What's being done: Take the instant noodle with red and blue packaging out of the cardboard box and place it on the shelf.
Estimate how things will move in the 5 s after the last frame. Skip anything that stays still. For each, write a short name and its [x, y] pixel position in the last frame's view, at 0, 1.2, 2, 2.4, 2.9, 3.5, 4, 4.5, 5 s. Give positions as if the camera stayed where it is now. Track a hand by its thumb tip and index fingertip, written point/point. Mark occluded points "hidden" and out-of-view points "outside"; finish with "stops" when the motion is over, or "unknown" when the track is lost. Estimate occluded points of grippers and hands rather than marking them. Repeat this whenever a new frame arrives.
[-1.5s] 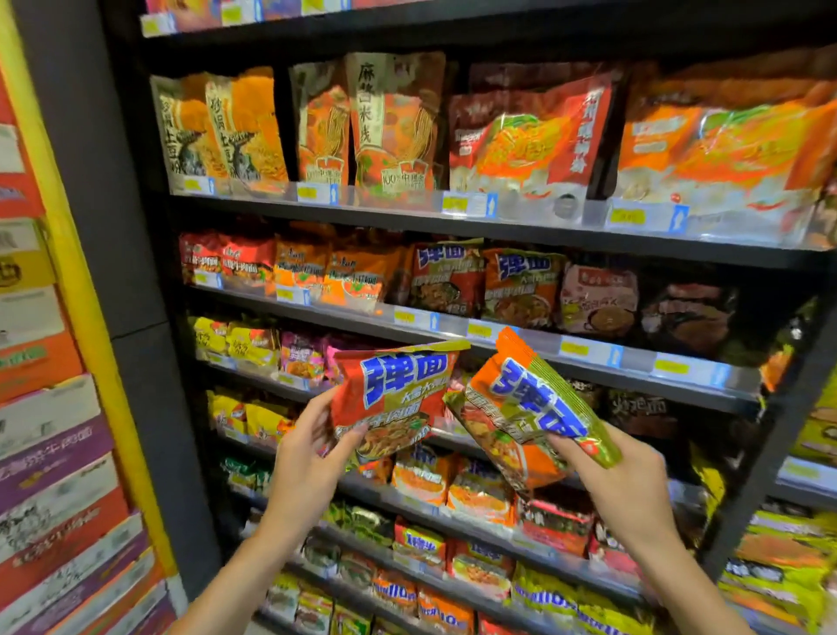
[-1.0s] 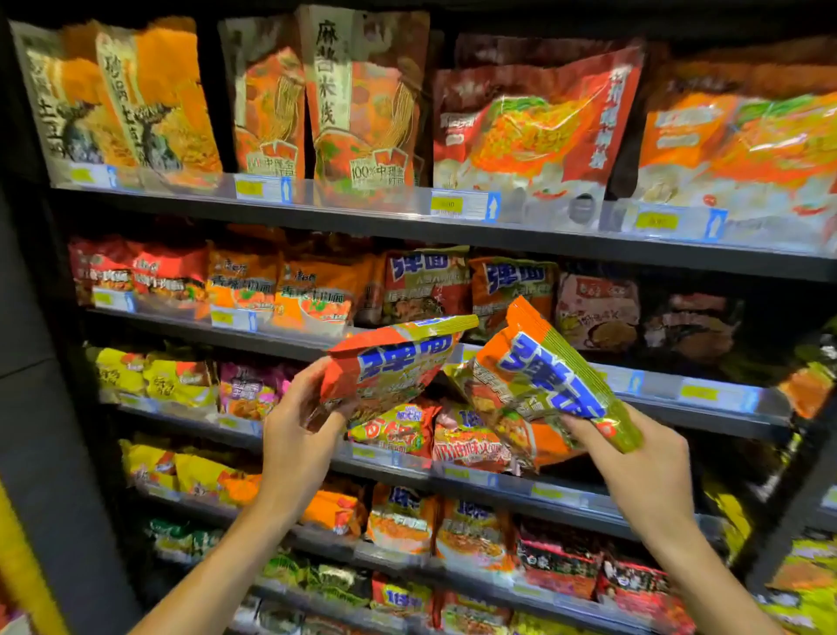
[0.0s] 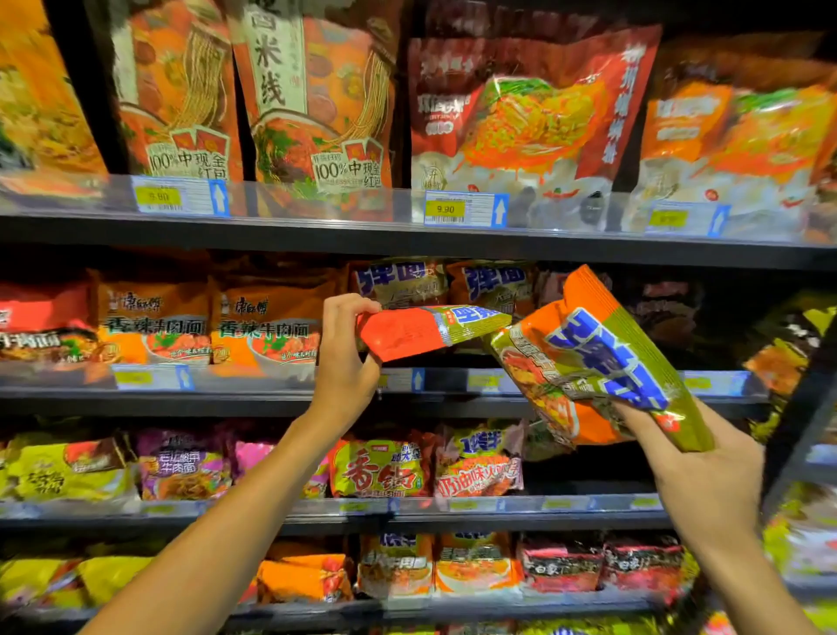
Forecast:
red and blue noodle packet: [429, 331] [396, 307] [390, 308] [390, 308] [390, 308] [390, 308] [390, 308] hidden hidden
orange and blue noodle packet: [595, 367] [515, 315] [495, 312] [499, 309] [494, 310] [494, 310] [494, 310] hidden hidden
left hand: [387, 340]/[377, 309] [428, 365]/[421, 344] [442, 370]/[418, 338] [446, 369]/[422, 334] [430, 364]/[405, 335] [499, 446]/[494, 410] outside unknown
right hand: [620, 412]/[628, 385] [564, 337]/[560, 297] [546, 315]/[557, 331] [489, 348]/[507, 328] [490, 342]/[524, 359] [557, 452]/[557, 407] outside unknown

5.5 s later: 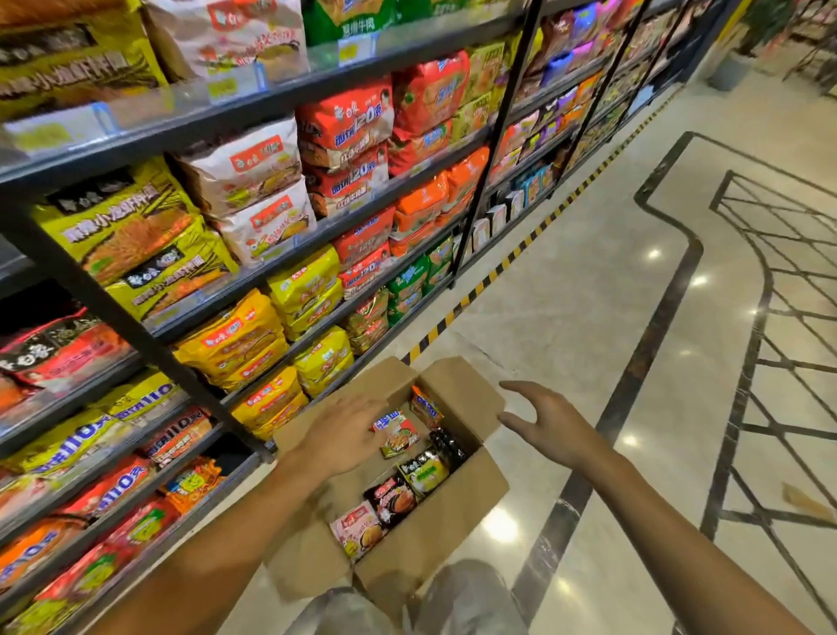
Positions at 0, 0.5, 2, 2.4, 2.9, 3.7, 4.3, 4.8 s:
red and blue noodle packet: [395, 431] [395, 431] [395, 431] [395, 430] [395, 433] [341, 421] [258, 439] [210, 526]
orange and blue noodle packet: [426, 406] [426, 406] [421, 405] [423, 408] [422, 413] [406, 387] [401, 412] [393, 448]
left hand: [393, 428]/[387, 401] [390, 393]/[379, 384] [389, 446]/[385, 435] [390, 443]/[385, 437] [399, 433]/[392, 435] [345, 425]/[332, 424] [248, 468]/[227, 456] [206, 599]/[158, 589]
right hand: [499, 413]/[501, 383] [455, 374]/[455, 358] [425, 416]/[428, 410] [426, 415]/[428, 406] [426, 420]/[427, 410] [412, 399]/[416, 385] [416, 436]/[424, 410] [419, 504]/[421, 454]

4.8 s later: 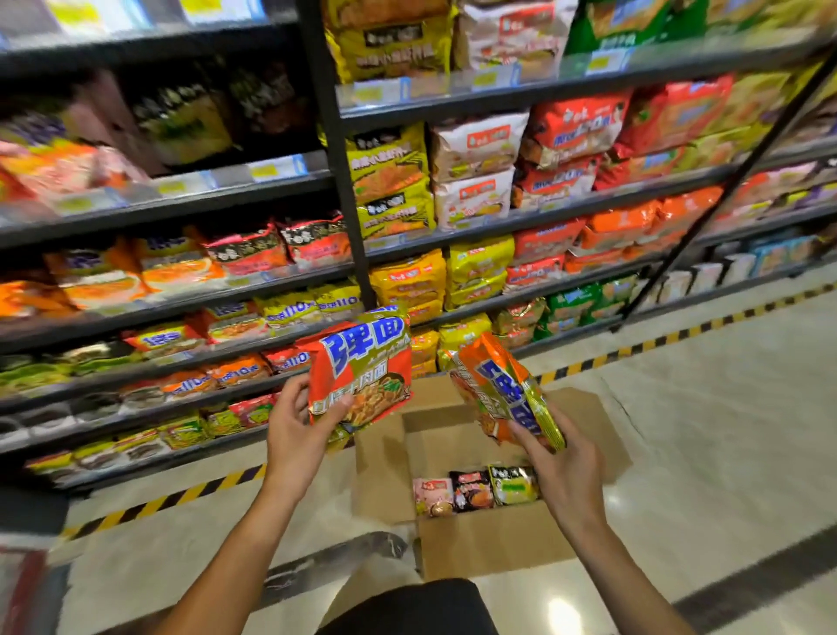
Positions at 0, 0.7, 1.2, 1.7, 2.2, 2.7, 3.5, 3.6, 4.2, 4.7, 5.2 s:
red and blue noodle packet: [362, 371] [73, 399] outside outside outside outside outside outside outside outside outside
orange and blue noodle packet: [506, 390] [319, 344] outside outside outside outside outside outside outside outside outside
left hand: [350, 399]/[329, 378] [41, 458]/outside outside outside outside outside outside outside outside outside outside
right hand: [512, 433]/[530, 398] [339, 398]/[363, 332] [13, 338]/[42, 280] outside outside outside outside outside outside outside outside

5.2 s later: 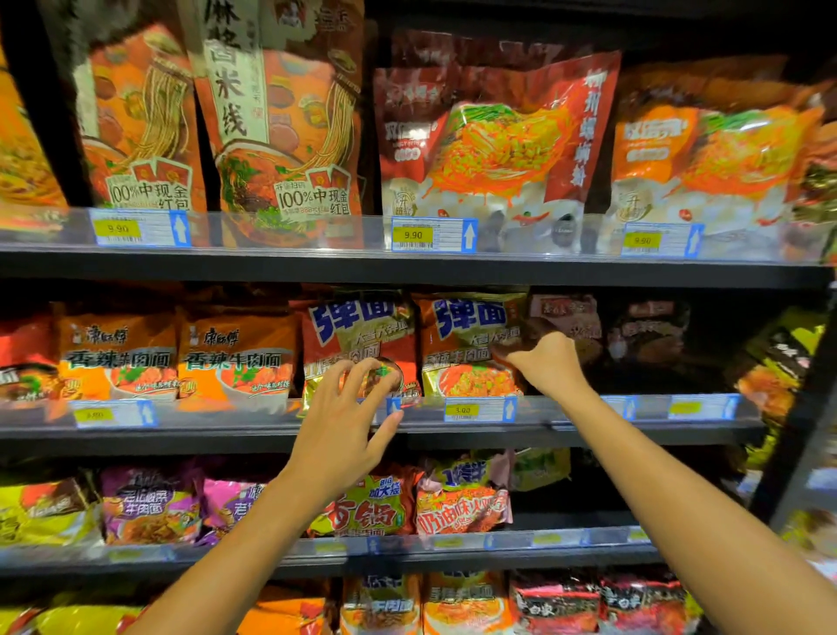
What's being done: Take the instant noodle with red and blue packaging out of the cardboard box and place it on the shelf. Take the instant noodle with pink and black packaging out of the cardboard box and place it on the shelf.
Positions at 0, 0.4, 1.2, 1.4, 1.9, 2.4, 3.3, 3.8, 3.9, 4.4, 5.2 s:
left hand: [397, 411]/[391, 376] [394, 422]/[387, 386] [551, 595]/[549, 543] outside outside outside outside outside outside outside outside
right hand: [492, 347]/[532, 367] [482, 382]/[522, 359] [658, 607]/[674, 546] outside unknown

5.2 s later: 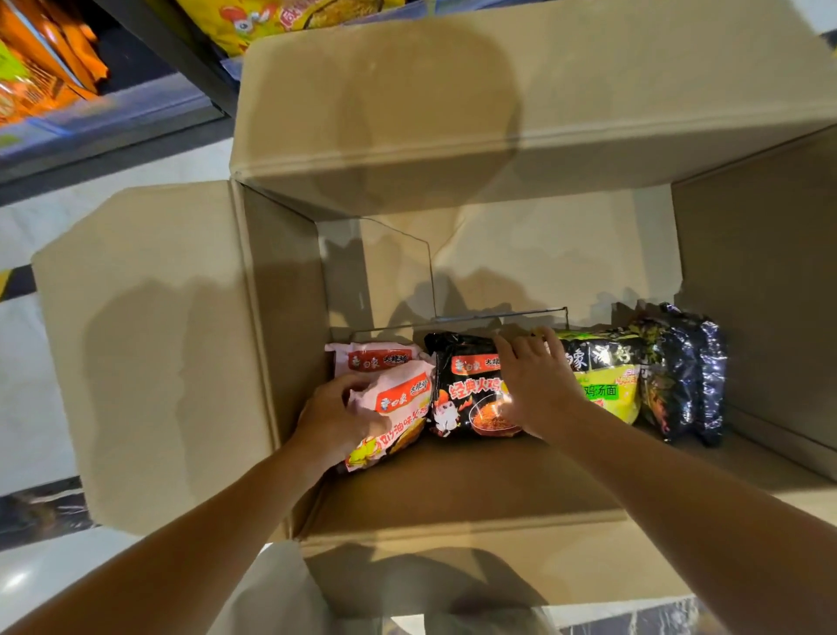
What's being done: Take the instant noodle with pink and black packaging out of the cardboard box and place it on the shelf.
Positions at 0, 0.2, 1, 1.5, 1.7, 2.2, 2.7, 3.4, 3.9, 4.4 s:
pink noodle packet: [390, 410] [390, 410] [79, 191] hidden hidden hidden hidden hidden hidden hidden
right hand: [496, 401]/[498, 327] [505, 398]/[509, 355] unknown

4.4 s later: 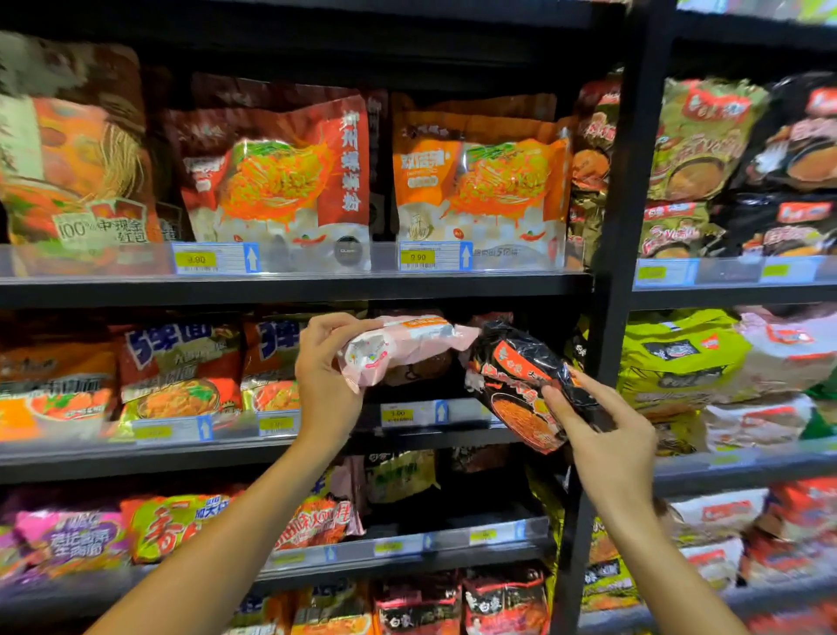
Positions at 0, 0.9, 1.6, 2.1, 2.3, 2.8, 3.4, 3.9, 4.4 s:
pink noodle packet: [403, 346] [422, 353] [415, 350] [404, 347] stops
black noodle packet: [527, 385] [530, 362] [493, 349] [481, 348] [481, 349] [488, 346] stops
left hand: [389, 353]/[377, 326] [391, 366]/[383, 361] [409, 360]/[409, 348] [450, 383]/[432, 377] [448, 384]/[432, 378] [457, 385]/[443, 381] [447, 389]/[430, 369] [473, 383]/[453, 369] [482, 364]/[455, 391]
right hand: [551, 393]/[570, 366] [556, 374]/[572, 345] [521, 338]/[527, 345] [492, 343]/[521, 311] [497, 355]/[502, 297] [462, 370]/[500, 387] [471, 374]/[491, 366] [483, 372]/[509, 367] [490, 369]/[516, 376]

